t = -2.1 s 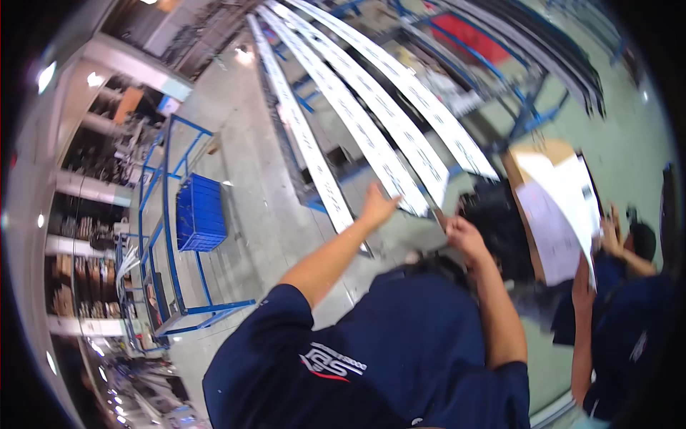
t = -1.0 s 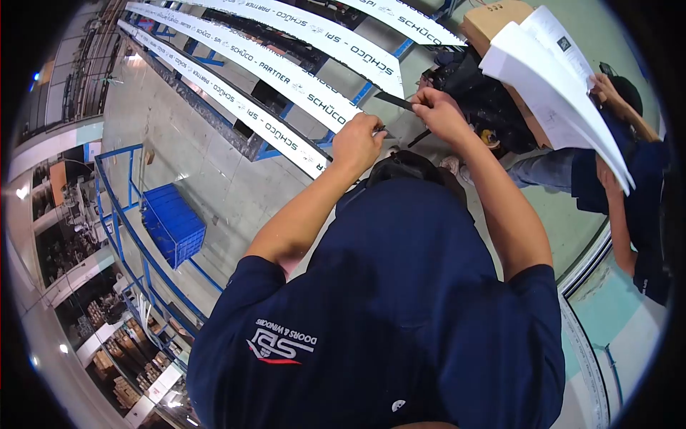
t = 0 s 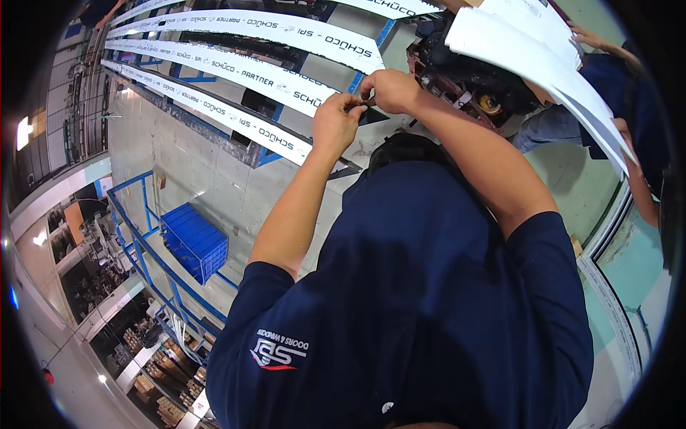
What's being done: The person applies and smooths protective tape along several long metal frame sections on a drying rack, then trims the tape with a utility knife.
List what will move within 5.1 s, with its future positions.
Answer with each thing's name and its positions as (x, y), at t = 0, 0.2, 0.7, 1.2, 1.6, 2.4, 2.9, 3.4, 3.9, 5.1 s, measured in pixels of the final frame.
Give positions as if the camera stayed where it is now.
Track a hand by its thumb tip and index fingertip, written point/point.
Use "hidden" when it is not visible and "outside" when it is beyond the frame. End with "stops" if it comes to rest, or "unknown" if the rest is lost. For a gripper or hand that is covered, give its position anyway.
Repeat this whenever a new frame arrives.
flat metal knife blade: (362, 102) (359, 100) (364, 98) (370, 96) (372, 97) (367, 104) (372, 102) (371, 100) (378, 104) (372, 103)
left hand: (363, 108)/(357, 103) (361, 106)/(355, 102) (362, 104)/(355, 100) (363, 103)/(357, 97) (364, 105)/(360, 99) (353, 124)/(347, 114) (358, 123)/(349, 108) (359, 105)/(352, 101) (361, 108)/(355, 101) (361, 102)/(356, 101)

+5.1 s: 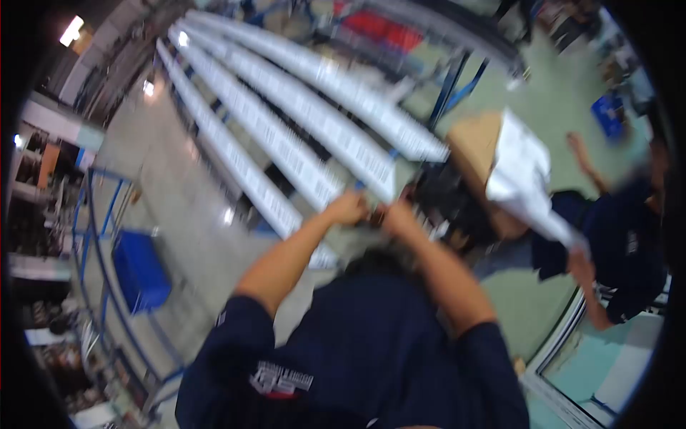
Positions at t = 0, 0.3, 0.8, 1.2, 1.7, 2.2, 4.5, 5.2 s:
flat metal knife blade: (375, 216) (374, 215) (366, 212) (359, 213) (360, 236) (438, 286) (591, 296) (600, 187)
left hand: (367, 212)/(362, 210) (367, 213)/(364, 208) (362, 208)/(363, 206) (360, 204)/(359, 201) (357, 198)/(360, 198) (388, 257)/(390, 254) (510, 305)/(508, 305) (560, 300)/(559, 300)
right hand: (382, 222)/(379, 218) (377, 223)/(374, 218) (373, 223)/(369, 218) (370, 221)/(366, 218) (370, 233)/(363, 232) (449, 292)/(449, 291) (590, 302)/(589, 301) (602, 193)/(602, 193)

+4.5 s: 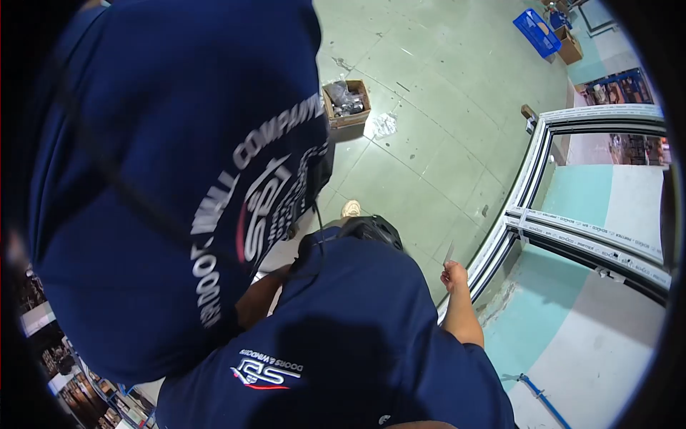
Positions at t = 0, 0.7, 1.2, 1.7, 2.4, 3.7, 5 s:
flat metal knife blade: (449, 254) (449, 83) (424, 63) (355, 25) hidden (346, 17) (348, 12)
left hand: (271, 264)/(273, 262) (384, 257)/(385, 255) (371, 184)/(373, 184) (363, 174)/(368, 176) (299, 69)/(298, 74) (211, 90)/(203, 81) (309, 106)/(316, 114)
right hand: (446, 263)/(447, 261) (455, 92)/(455, 90) (426, 66)/(429, 65) (364, 27)/(365, 26) (390, 13)/(391, 14) (355, 17)/(355, 18) (356, 13)/(356, 13)

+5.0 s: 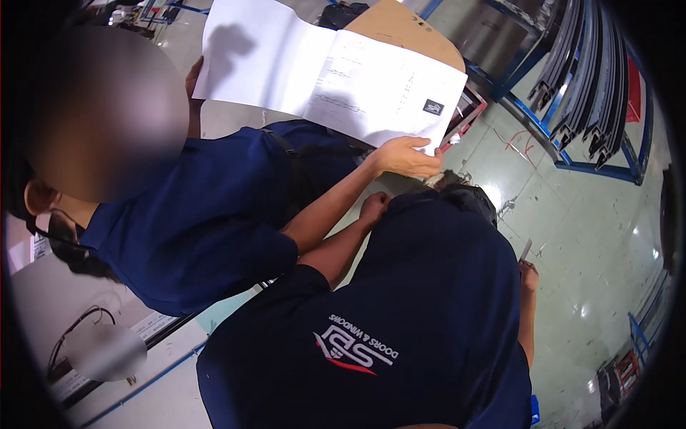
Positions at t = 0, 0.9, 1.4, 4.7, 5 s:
flat metal knife blade: (525, 252) (537, 247) (539, 254) hidden hidden
left hand: (392, 196)/(387, 201) (407, 161)/(401, 149) (401, 94)/(366, 83) (301, 284)/(303, 283) (337, 313)/(338, 311)
right hand: (520, 262)/(521, 261) (533, 258)/(534, 256) (535, 263)/(537, 262) (475, 288)/(478, 290) (438, 237)/(437, 230)

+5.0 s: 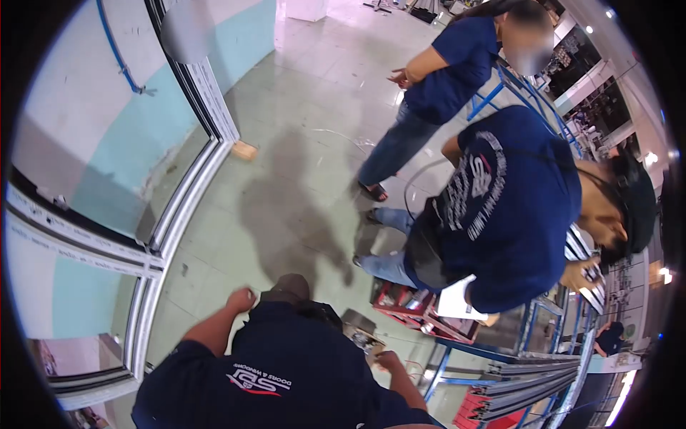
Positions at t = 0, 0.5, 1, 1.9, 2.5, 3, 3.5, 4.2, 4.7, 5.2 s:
flat metal knife blade: hidden (324, 195) (322, 94) (402, 76) (462, 97) (466, 140) (482, 175) (488, 210) (506, 231) (504, 230)
left hand: (252, 295)/(248, 292) (229, 182)/(228, 186) (245, 130)/(241, 136) (347, 23)/(347, 24) (418, 54)/(416, 54) (515, 107)/(515, 107) (534, 168)/(537, 170) (526, 206)/(529, 208) (531, 210)/(533, 211) (527, 213)/(529, 214)
right hand: (372, 358)/(372, 354) (330, 204)/(329, 201) (328, 97)/(326, 98) (403, 78)/(402, 81) (461, 99)/(459, 101) (463, 136)/(462, 138) (478, 170)/(479, 170) (485, 204)/(486, 206) (503, 227)/(504, 228) (500, 226)/(502, 227)

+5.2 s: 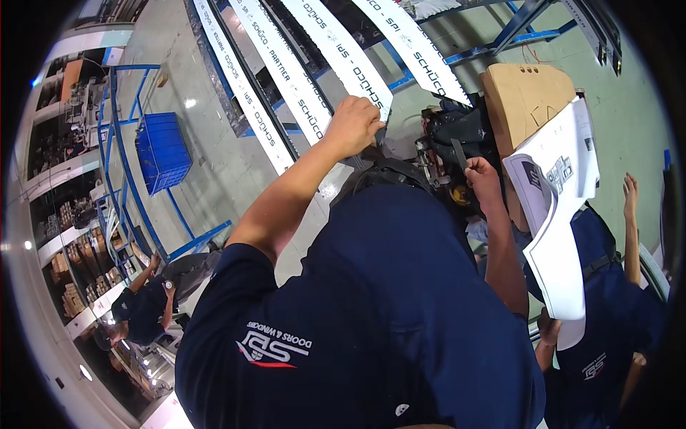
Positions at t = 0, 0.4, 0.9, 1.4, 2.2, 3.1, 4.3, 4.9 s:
flat metal knife blade: (460, 154) (452, 153) (455, 157) (450, 149) (387, 74) (372, 92) (377, 93) (380, 95)
left hand: (382, 130)/(375, 121) (380, 123)/(370, 116) (382, 117)/(369, 111) (384, 107)/(374, 108) (371, 104)/(362, 106) (370, 103)/(364, 102) stops
right hand: (467, 170)/(466, 167) (461, 167)/(461, 165) (463, 171)/(464, 168) (459, 165)/(459, 162) (407, 79)/(401, 75) (384, 87)/(377, 86) (395, 89)/(384, 88) (398, 93)/(388, 90)

